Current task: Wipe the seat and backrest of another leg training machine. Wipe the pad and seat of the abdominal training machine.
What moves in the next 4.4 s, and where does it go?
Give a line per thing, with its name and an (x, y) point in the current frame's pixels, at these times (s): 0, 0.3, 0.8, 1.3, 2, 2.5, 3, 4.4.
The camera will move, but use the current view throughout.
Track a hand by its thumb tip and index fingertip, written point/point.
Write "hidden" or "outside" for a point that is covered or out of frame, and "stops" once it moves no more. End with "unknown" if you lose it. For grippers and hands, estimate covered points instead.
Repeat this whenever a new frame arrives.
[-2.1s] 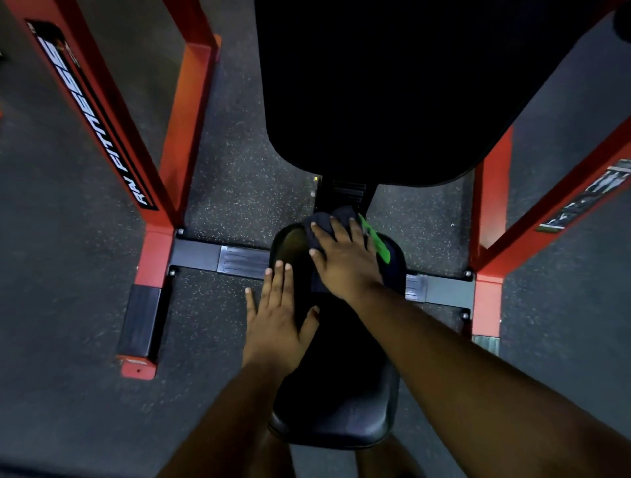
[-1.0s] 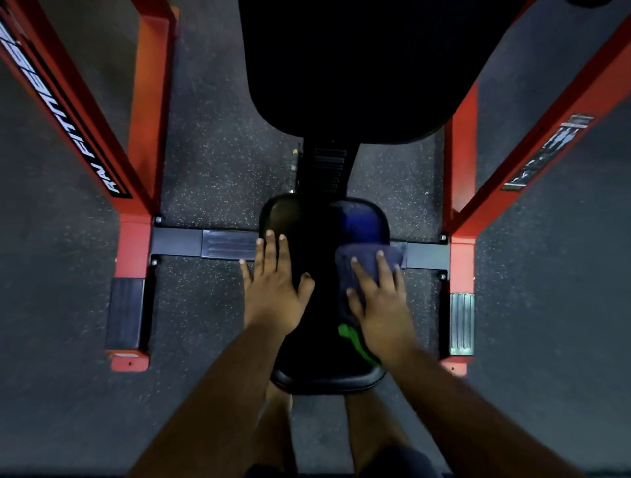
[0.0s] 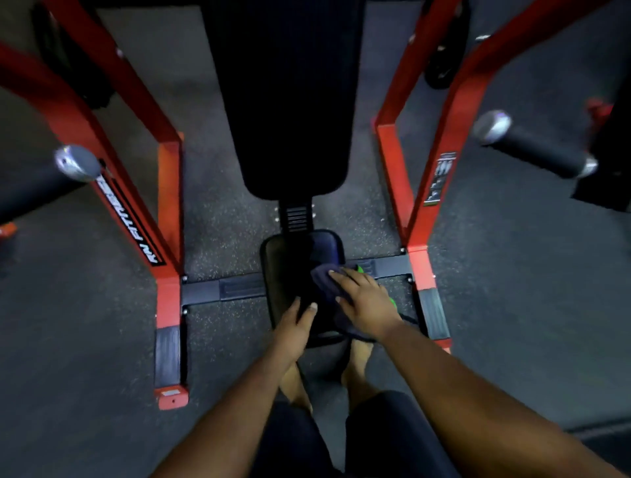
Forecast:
dark blue cloth with green trim: (350, 296) (427, 342) outside outside outside outside outside outside
left hand: (314, 304)/(301, 298) (428, 309)/(418, 303) outside outside outside outside outside outside
right hand: (339, 298)/(333, 272) (421, 353)/(447, 286) outside outside outside outside outside outside

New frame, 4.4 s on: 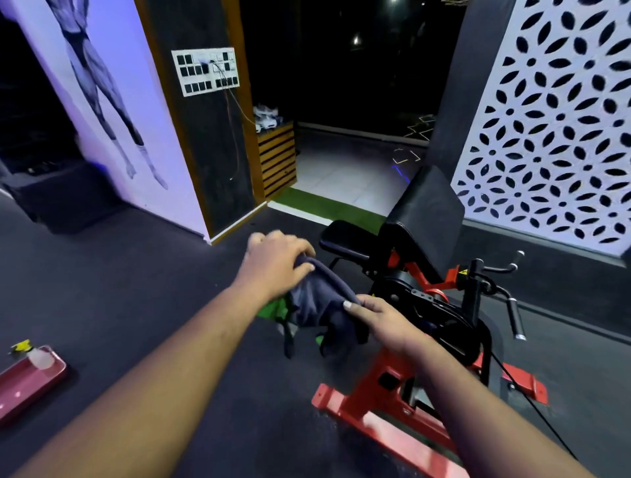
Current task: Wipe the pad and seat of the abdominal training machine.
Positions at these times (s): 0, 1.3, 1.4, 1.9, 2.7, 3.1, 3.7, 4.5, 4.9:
dark blue cloth with green trim: (317, 304) (338, 218) (344, 217) (387, 216) (408, 207) (416, 196) (432, 182) (447, 196) (449, 199)
left hand: (311, 263)/(311, 251) (333, 200)/(333, 203) (336, 199)/(331, 198) (384, 205)/(380, 203) (403, 191)/(404, 191) (411, 183)/(411, 183) (425, 170)/(421, 171) (438, 169)/(432, 166) (438, 170)/(432, 166)
right hand: (344, 305)/(345, 314) (352, 214)/(359, 210) (360, 216)/(371, 211) (400, 216)/(406, 206) (402, 197)/(419, 193) (412, 186)/(428, 183) (427, 171)/(440, 168) (442, 188)/(452, 188) (447, 189)/(455, 188)

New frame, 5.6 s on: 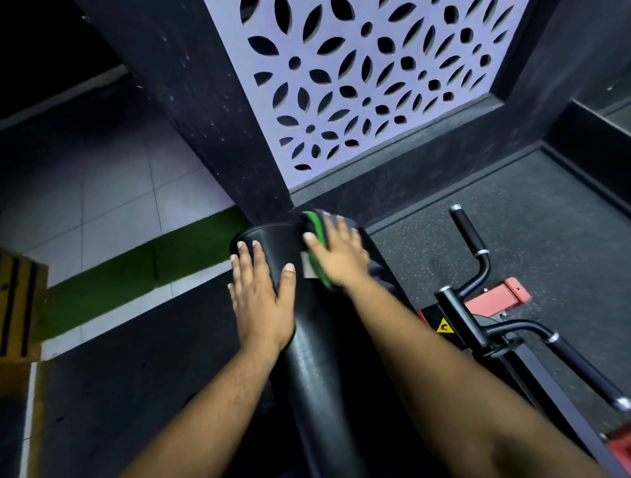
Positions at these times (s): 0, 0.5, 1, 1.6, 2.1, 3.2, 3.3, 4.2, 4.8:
dark blue cloth with green trim: (337, 251) (353, 261) (353, 255) (357, 260) (350, 263) (326, 342) (345, 390) outside outside
left hand: (286, 266)/(252, 241) (286, 266)/(251, 241) (289, 266)/(254, 241) (290, 266)/(255, 240) (287, 266)/(255, 241) (268, 335)/(251, 290) (292, 375)/(271, 321) outside/(313, 430) outside/(343, 425)
right hand: (308, 235)/(325, 214) (334, 249)/(343, 225) (330, 238)/(352, 211) (338, 245)/(348, 223) (333, 249)/(338, 225) (299, 352)/(287, 306) (327, 408)/(317, 354) outside outside/(442, 433)

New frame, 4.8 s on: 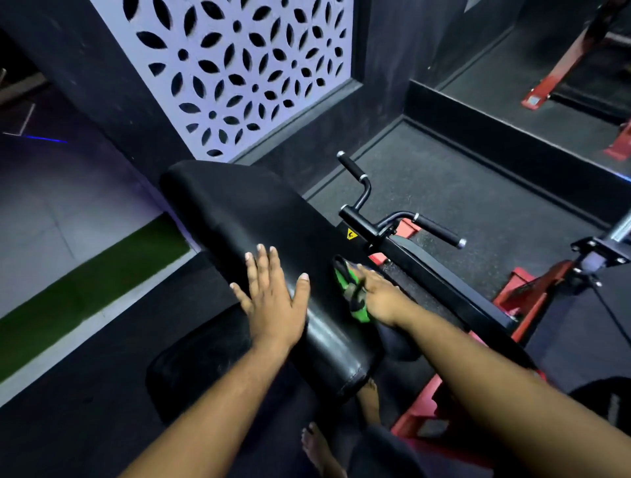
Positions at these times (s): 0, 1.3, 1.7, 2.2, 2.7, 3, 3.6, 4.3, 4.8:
dark blue cloth with green trim: (365, 301) (314, 234) (309, 227) (320, 264) (372, 287) (390, 294) (360, 311) (269, 260) (236, 230)
left hand: (302, 276)/(268, 247) (286, 224)/(259, 207) (285, 225)/(260, 206) (278, 227)/(276, 210) (327, 283)/(324, 254) (327, 283)/(326, 251) (323, 284)/(328, 248) (196, 242)/(220, 207) (183, 210)/(212, 180)
right hand: (347, 288)/(345, 265) (299, 241)/(298, 211) (297, 216)/(296, 200) (313, 268)/(302, 248) (360, 275)/(369, 264) (387, 281)/(394, 268) (349, 314)/(354, 292) (235, 260)/(260, 237) (212, 222)/(238, 205)

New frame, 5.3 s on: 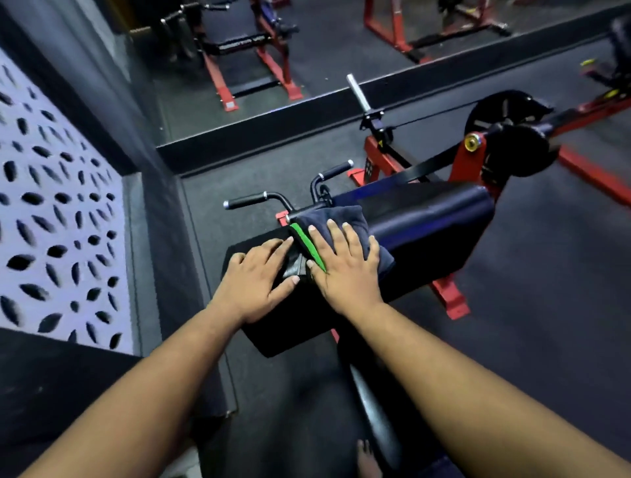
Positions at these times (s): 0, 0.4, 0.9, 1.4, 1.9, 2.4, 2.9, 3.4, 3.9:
dark blue cloth with green trim: (337, 241) (329, 261) (297, 306) (299, 324) (296, 310) (316, 295) (309, 301) (337, 286) (341, 318)
left hand: (295, 277)/(287, 239) (281, 281)/(291, 239) (276, 292)/(299, 256) (280, 300)/(307, 265) (279, 300)/(306, 262) (280, 304)/(305, 258) (278, 304)/(308, 264) stops
right hand: (312, 263)/(317, 230) (299, 270)/(323, 243) (264, 293)/(306, 290) (282, 310)/(310, 303) (294, 318)/(322, 300) (303, 288)/(337, 283) (295, 295)/(337, 294) (329, 270)/(369, 276) (343, 309)/(362, 316)

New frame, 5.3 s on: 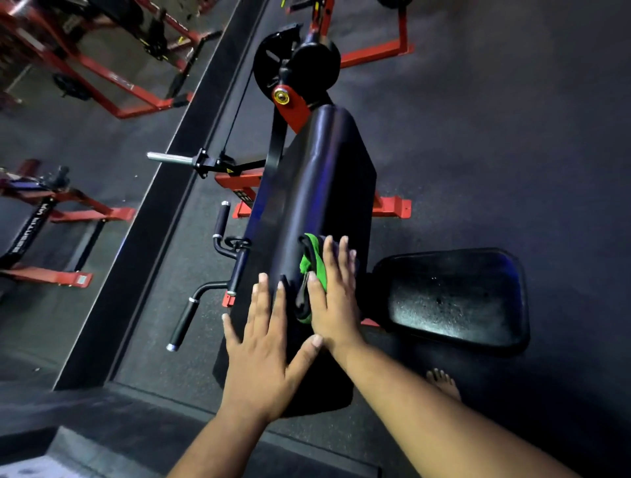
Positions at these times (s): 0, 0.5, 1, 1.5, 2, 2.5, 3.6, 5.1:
dark blue cloth with green trim: (320, 276) (336, 165) (350, 148) (371, 189) (368, 183) (356, 152) (365, 176) (357, 237)
left hand: (315, 336)/(280, 283) (337, 182)/(309, 150) (347, 158)/(320, 126) (350, 166)/(330, 133) (348, 165)/(330, 135) (351, 154)/(322, 130) (351, 162)/(328, 134) (342, 230)/(322, 189)
right hand: (313, 272)/(334, 239) (327, 151)/(344, 120) (344, 148)/(354, 132) (368, 188)/(372, 179) (363, 182)/(371, 169) (343, 164)/(352, 145) (356, 159)/(368, 147) (343, 227)/(351, 207)

